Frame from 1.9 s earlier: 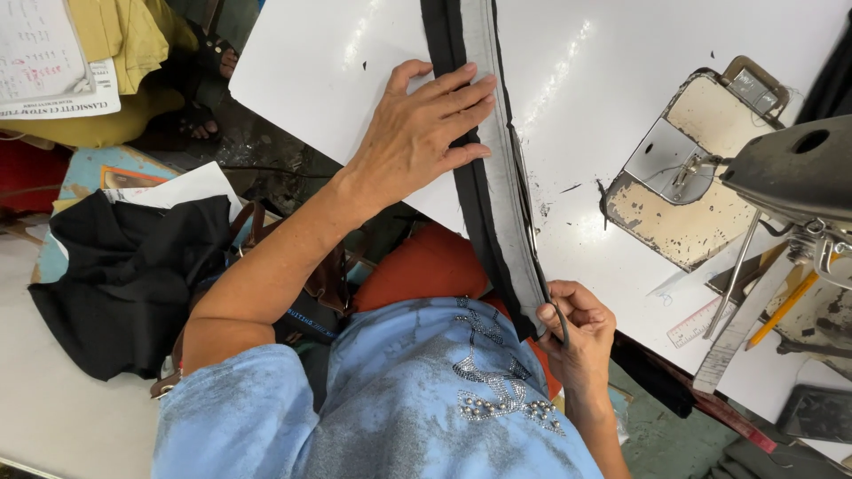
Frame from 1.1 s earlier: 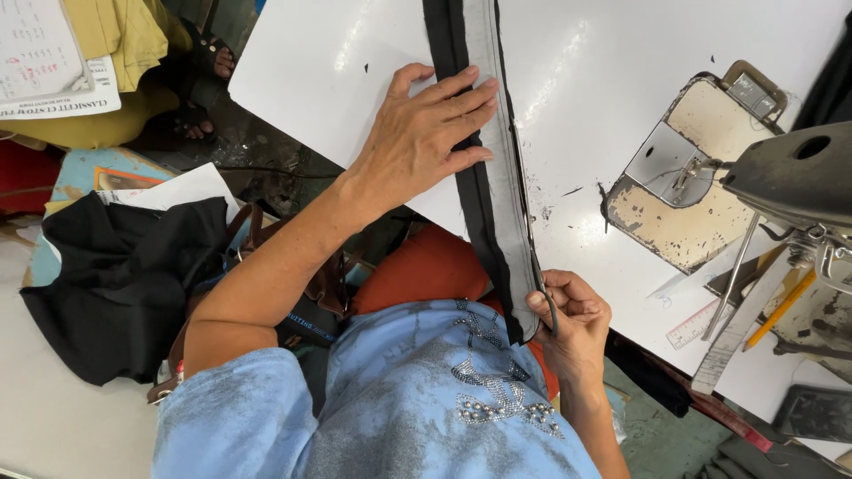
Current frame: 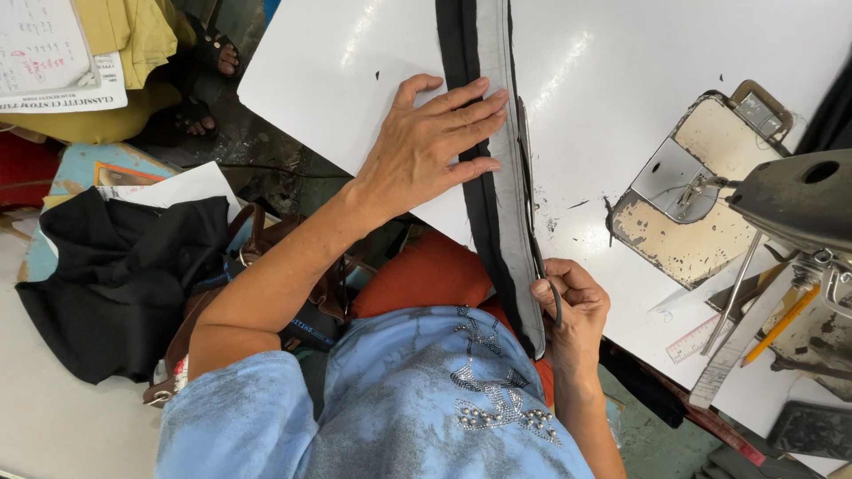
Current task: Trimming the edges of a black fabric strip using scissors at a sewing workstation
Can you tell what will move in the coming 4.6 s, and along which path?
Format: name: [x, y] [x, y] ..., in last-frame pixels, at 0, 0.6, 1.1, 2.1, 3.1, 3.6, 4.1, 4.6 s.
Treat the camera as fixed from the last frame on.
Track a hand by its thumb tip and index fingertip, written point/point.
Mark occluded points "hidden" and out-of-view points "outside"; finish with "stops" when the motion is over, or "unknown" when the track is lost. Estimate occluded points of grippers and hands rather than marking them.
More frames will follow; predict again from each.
metal tailor scissors with black handles: [532, 229] [531, 223] [531, 214] [533, 253] [529, 237] [531, 236] [529, 235] [528, 214]
plain black fabric strip: [469, 152] [468, 152] [468, 153] [474, 185] [465, 140] stops
left hand: [500, 157]/[504, 114] [500, 157]/[504, 113] [500, 157]/[505, 112] [491, 172]/[502, 99] [496, 165]/[500, 63] stops
right hand: [534, 279]/[537, 272] [535, 273]/[537, 265] [531, 261]/[535, 259] [534, 307]/[538, 301] [538, 294]/[537, 287] [534, 295]/[537, 287] [529, 289]/[535, 281] [531, 270]/[534, 265]

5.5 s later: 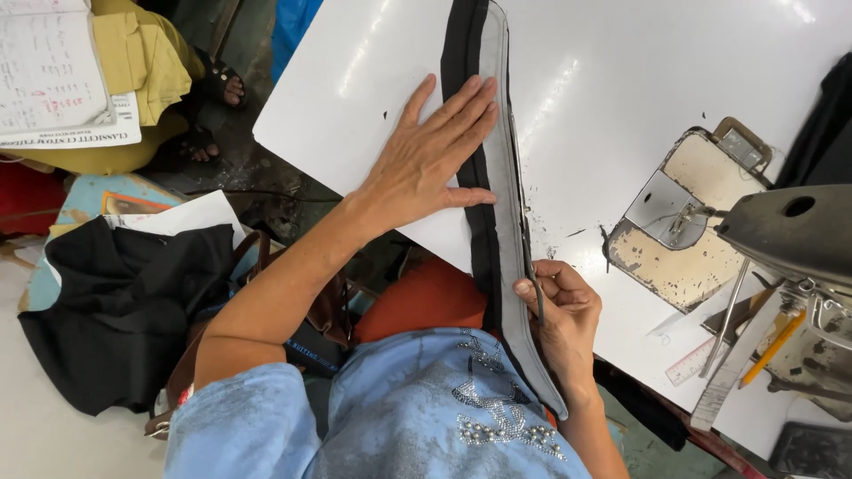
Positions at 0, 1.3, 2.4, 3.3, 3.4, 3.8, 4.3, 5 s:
metal tailor scissors with black handles: [526, 233] [532, 291] [528, 291] [521, 273] [521, 273] [518, 274] [515, 268] [517, 252]
grey interfaced strip with black edge: [507, 217] [513, 283] [510, 281] [503, 272] stops
plain black fabric strip: [467, 173] [480, 268] [472, 262] [472, 257] [472, 256] [471, 256] [472, 251] [469, 246]
left hand: [499, 195]/[501, 102] [489, 207]/[503, 203] [485, 192]/[498, 160] stops
right hand: [518, 277]/[527, 275] [539, 352]/[538, 340] [532, 354]/[532, 341] [514, 335]/[520, 324] [512, 333]/[521, 325] [512, 330]/[518, 326] [504, 315]/[509, 306] [510, 301]/[513, 294]

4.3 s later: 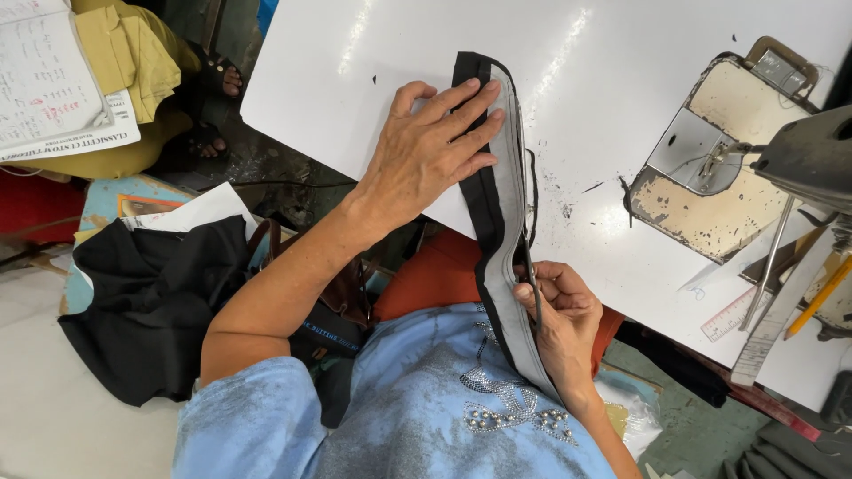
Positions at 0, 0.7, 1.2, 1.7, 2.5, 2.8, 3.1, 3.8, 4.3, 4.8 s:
metal tailor scissors with black handles: [526, 233] [527, 216] [529, 201] [532, 197] [533, 187] [534, 184] [541, 183] [554, 172] [557, 173] [564, 171]
grey interfaced strip with black edge: [507, 239] [509, 237] [506, 233] [504, 235] [495, 234] [491, 234] [487, 235] [482, 234] [481, 236] [466, 238]
plain black fabric strip: [479, 220] [475, 214] [471, 213] [466, 216] [459, 220] [455, 219] [451, 219] [448, 211] [447, 213] [436, 205]
left hand: [490, 152]/[499, 112] [488, 152]/[499, 113] [485, 152]/[498, 113] [483, 151]/[496, 115] [482, 154]/[492, 122] [480, 155]/[491, 122] [477, 155]/[491, 122] [478, 155]/[492, 123] [475, 156]/[492, 124] [469, 157]/[488, 128]
right hand: [518, 282]/[523, 273] [523, 267]/[527, 260] [533, 261]/[533, 251] [540, 262]/[540, 252] [545, 254]/[542, 242] [548, 252]/[545, 239] [567, 251]/[561, 238] [590, 241]/[577, 227] [589, 241]/[578, 224] [608, 235]/[599, 220]

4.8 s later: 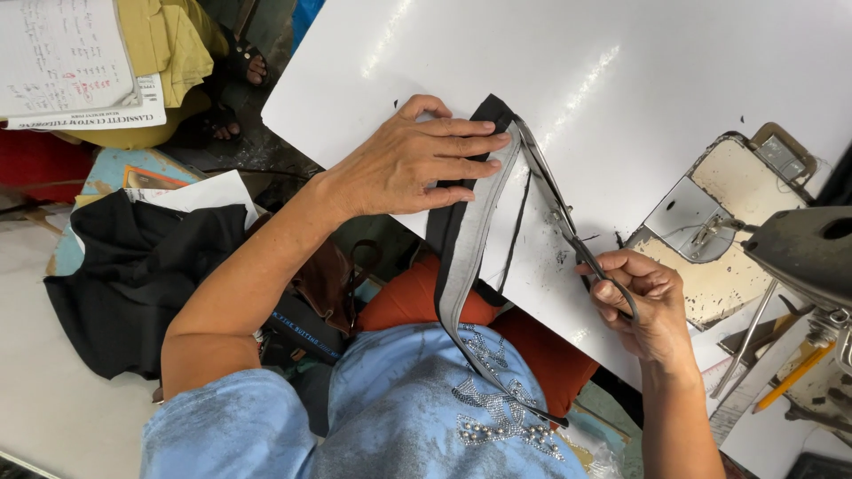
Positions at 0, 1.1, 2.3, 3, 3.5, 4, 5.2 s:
metal tailor scissors with black handles: [564, 217] [572, 195] [573, 175] [570, 167] [568, 166] [596, 161] [645, 252]
right hand: [597, 286]/[590, 269] [614, 264]/[612, 237] [622, 243]/[620, 219] [619, 241]/[620, 208] [621, 234]/[617, 212] [629, 230]/[635, 212] [619, 314]/[638, 303]

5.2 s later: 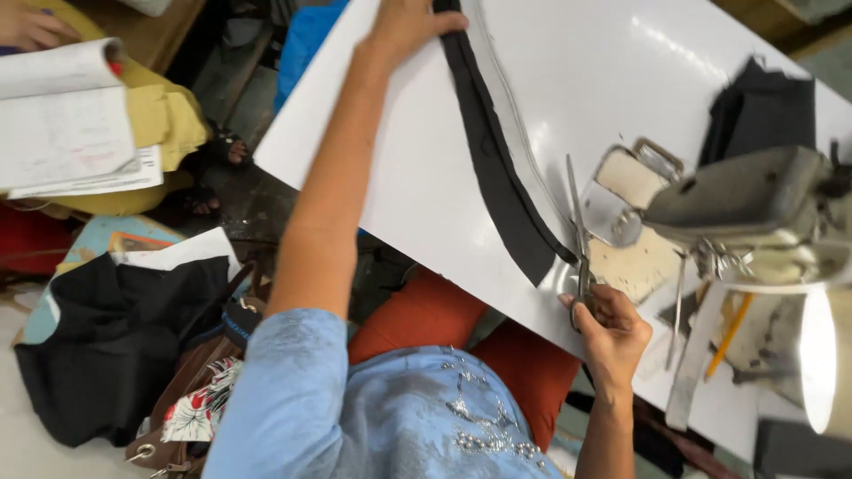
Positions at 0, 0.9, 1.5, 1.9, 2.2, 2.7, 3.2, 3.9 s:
metal tailor scissors with black handles: [580, 239] [577, 123] [569, 119] stops
grey interfaced strip with black edge: hidden [496, 134] [500, 118] [504, 118] [531, 113] [523, 109] [551, 116] [551, 116]
plain black fabric strip: hidden [477, 157] [486, 144] [488, 140] [505, 121] [503, 125] [473, 116] [466, 138]
right hand: [576, 303]/[589, 292] [566, 170]/[565, 152] [490, 132]/[504, 100] [495, 131]/[511, 109] [526, 121]/[539, 107] [523, 125]/[521, 105] [480, 149]/[490, 122] [539, 245]/[551, 225]

